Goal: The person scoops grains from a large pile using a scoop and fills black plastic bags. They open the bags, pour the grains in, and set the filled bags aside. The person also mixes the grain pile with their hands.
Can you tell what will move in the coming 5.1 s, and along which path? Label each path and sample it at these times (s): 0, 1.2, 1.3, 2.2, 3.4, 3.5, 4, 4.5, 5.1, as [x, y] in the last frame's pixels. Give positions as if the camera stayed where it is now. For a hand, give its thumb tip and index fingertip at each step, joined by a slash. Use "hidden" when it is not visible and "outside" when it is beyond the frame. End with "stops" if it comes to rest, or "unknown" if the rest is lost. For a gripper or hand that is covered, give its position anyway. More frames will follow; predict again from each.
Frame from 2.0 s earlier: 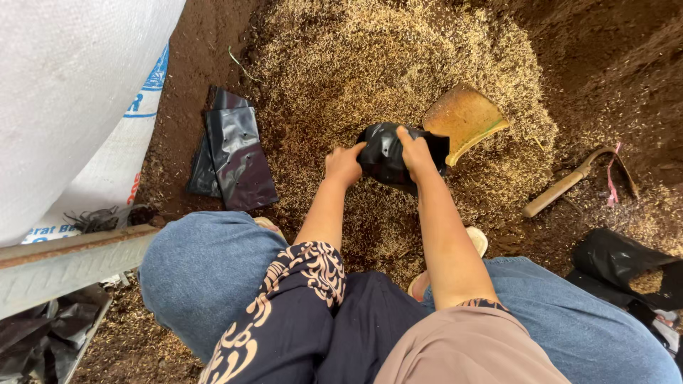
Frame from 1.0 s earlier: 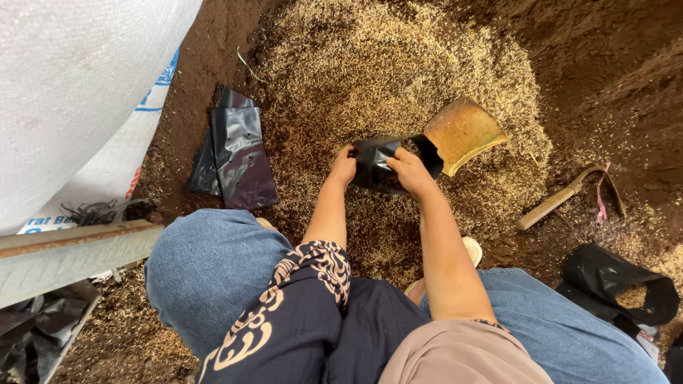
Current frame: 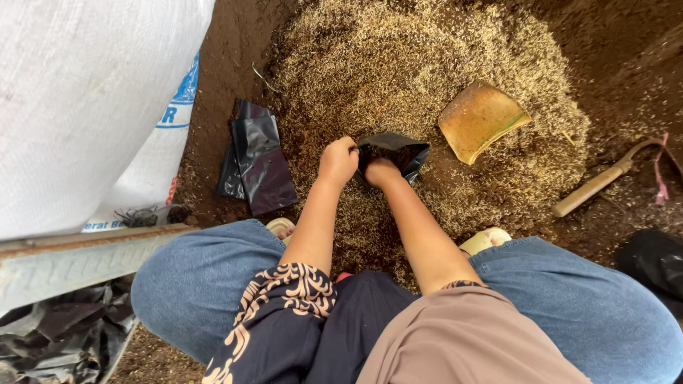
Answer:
open black plastic planting bag: [394, 158] [396, 159] [394, 157] [400, 161] [406, 157] [406, 157] [384, 150] [380, 157] [354, 171]
left hand: [354, 149]/[353, 147] [364, 163]/[362, 159] [361, 170]/[359, 165] [375, 130]/[378, 128] [386, 134]/[385, 132] [386, 139]/[385, 137] [370, 147]/[351, 143] [346, 143]/[343, 148] [335, 137]/[321, 144]
right hand: [366, 165]/[366, 160] [421, 139]/[423, 127] [416, 149]/[431, 122] [375, 157]/[385, 144] [372, 160]/[380, 149] [370, 162]/[378, 152] [403, 140]/[392, 130] [417, 151]/[419, 152] [376, 148]/[377, 155]

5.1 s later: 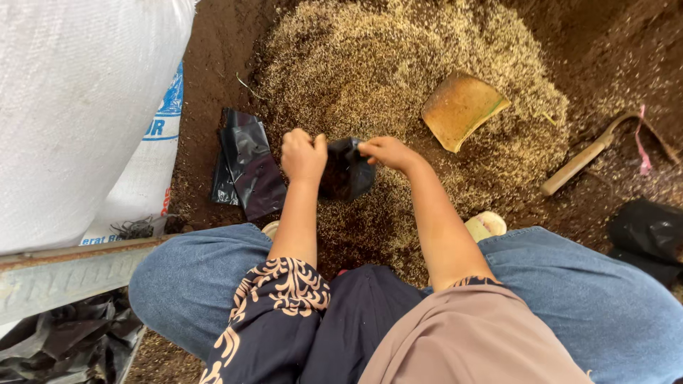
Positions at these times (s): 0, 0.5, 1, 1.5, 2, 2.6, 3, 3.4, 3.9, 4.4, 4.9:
open black plastic planting bag: [345, 171] [337, 160] [329, 159] [353, 170] [354, 167] [362, 166] stops
yellow and teal plastic scoop: [463, 110] [463, 110] [463, 110] [463, 110] [459, 106] [489, 94] [573, 83] [500, 74] [574, 121] [490, 141] [456, 133]
left hand: [322, 139]/[310, 147] [347, 156]/[343, 161] [339, 145]/[331, 151] [344, 169]/[349, 165] [343, 135]/[324, 129] [384, 97]/[384, 93] [389, 92]/[392, 89] [392, 92]/[394, 88] [391, 87]/[395, 85] [383, 83]/[386, 80] [375, 99]/[358, 86]
right hand: [364, 146]/[366, 154] [383, 161]/[374, 164] [368, 157]/[367, 157] [362, 159]/[361, 129] [452, 121]/[458, 118] [503, 105]/[526, 104] [579, 116]/[632, 77] [495, 103]/[531, 66] [574, 129]/[629, 114] [502, 148]/[516, 139] [456, 138]/[468, 135]

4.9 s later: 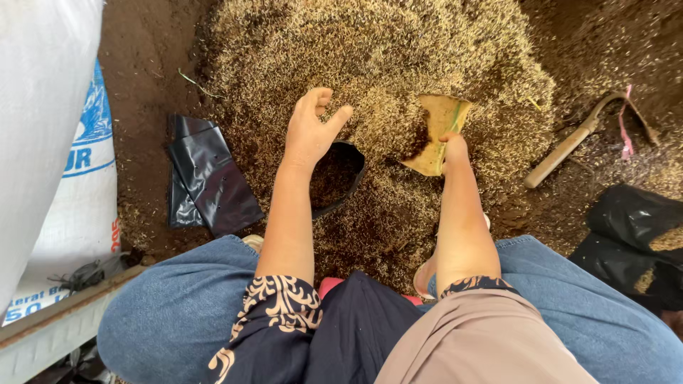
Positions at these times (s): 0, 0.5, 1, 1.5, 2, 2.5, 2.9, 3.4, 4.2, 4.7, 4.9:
open black plastic planting bag: [333, 178] [331, 169] [317, 180] [327, 175] [331, 173] [339, 170] [341, 172] [330, 165] [330, 162] [332, 154] [339, 154]
yellow and teal plastic scoop: [438, 134] [434, 119] [380, 148] [346, 156] [449, 145] [427, 149] [395, 112] [421, 101] [415, 99] [489, 73] [489, 73]
left hand: [349, 111]/[328, 94] [310, 186]/[295, 182] [294, 165]/[296, 158] [287, 151]/[285, 163] [302, 158]/[286, 164] [310, 147]/[310, 162] [314, 151]/[313, 160] [317, 187]/[301, 187] [309, 184]/[304, 191] [314, 182]/[308, 184] [313, 182]/[309, 185]
right hand: [438, 137]/[450, 131] [437, 128]/[434, 124] [378, 165]/[391, 140] [365, 174]/[377, 133] [461, 161]/[491, 147] [441, 160]/[458, 158] [401, 127]/[418, 126] [421, 116]/[430, 107] [412, 125]/[465, 89] [328, 181]/[319, 165] [328, 183]/[326, 164]

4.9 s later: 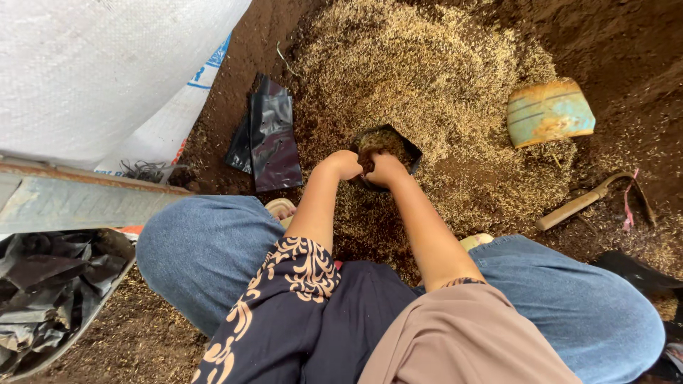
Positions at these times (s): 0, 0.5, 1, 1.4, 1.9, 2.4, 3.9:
open black plastic planting bag: [386, 154] [380, 161] [377, 163] [377, 163] [372, 164] [374, 165] [409, 162]
left hand: [355, 171]/[349, 174] [358, 170]/[352, 179] [358, 169]/[343, 176] [349, 170]/[346, 178] [348, 170]/[346, 180] [348, 171]/[343, 179] [379, 161]/[367, 166]
right hand: [369, 176]/[371, 160] [392, 163]/[386, 150] [404, 144]/[395, 139] [385, 166]/[386, 161] [392, 166]/[390, 162] [397, 160]/[390, 157] [441, 163]/[455, 165]

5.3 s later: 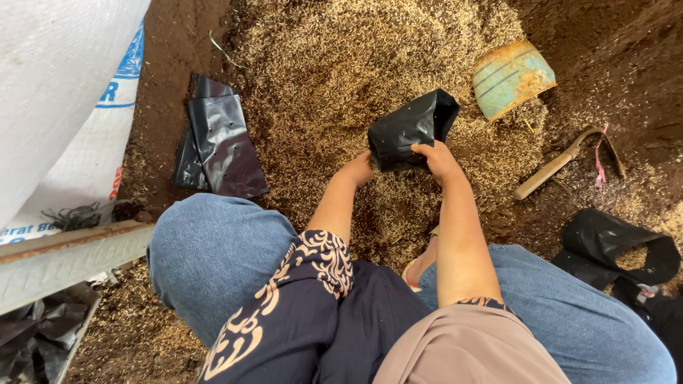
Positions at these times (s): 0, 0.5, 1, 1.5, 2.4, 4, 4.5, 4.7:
open black plastic planting bag: [411, 131] [413, 135] [423, 134] [415, 138] [410, 132] [621, 208] [588, 206] [588, 206]
yellow and teal plastic scoop: [511, 79] [511, 79] [511, 79] [511, 79] [511, 79] [511, 79] [511, 95] [514, 93]
left hand: [366, 171]/[373, 152] [371, 156]/[369, 160] [413, 109]/[396, 108] [398, 123]/[395, 123] [393, 116]/[384, 116] [346, 116]/[346, 119] [295, 104]/[275, 98] [297, 107]/[278, 100]
right hand: [415, 146]/[412, 146] [424, 139]/[415, 144] [412, 139]/[408, 139] [443, 137]/[447, 138] [398, 135]/[395, 123] [631, 184]/[643, 175] [524, 102]/[528, 121] [523, 102]/[537, 126]

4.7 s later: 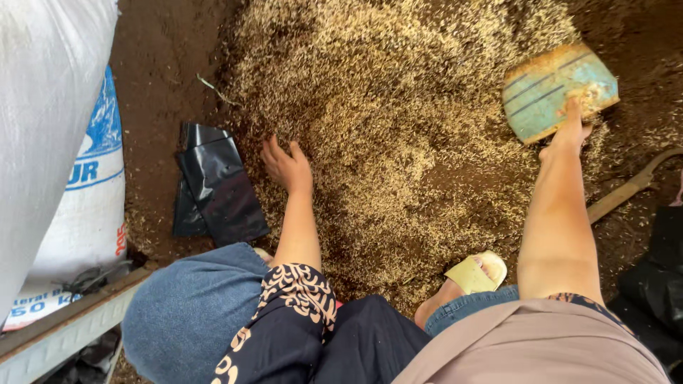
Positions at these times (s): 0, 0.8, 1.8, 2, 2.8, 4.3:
yellow and teal plastic scoop: [558, 92] [486, 79] [288, 162] [289, 240] [336, 284] [413, 214]
stack of flat black plastic bags: [217, 187] [191, 197] [191, 202] [197, 200] [212, 206] [217, 195]
left hand: [293, 141]/[272, 135] [250, 220]/[204, 205] [242, 222]/[240, 207] [236, 216]/[234, 209] [265, 214]/[263, 204] [372, 292]/[373, 281]
right hand: [571, 101]/[592, 125] [504, 82]/[546, 22] [297, 175]/[289, 131] [289, 248]/[281, 207] [333, 287]/[315, 246] [419, 224]/[392, 188]

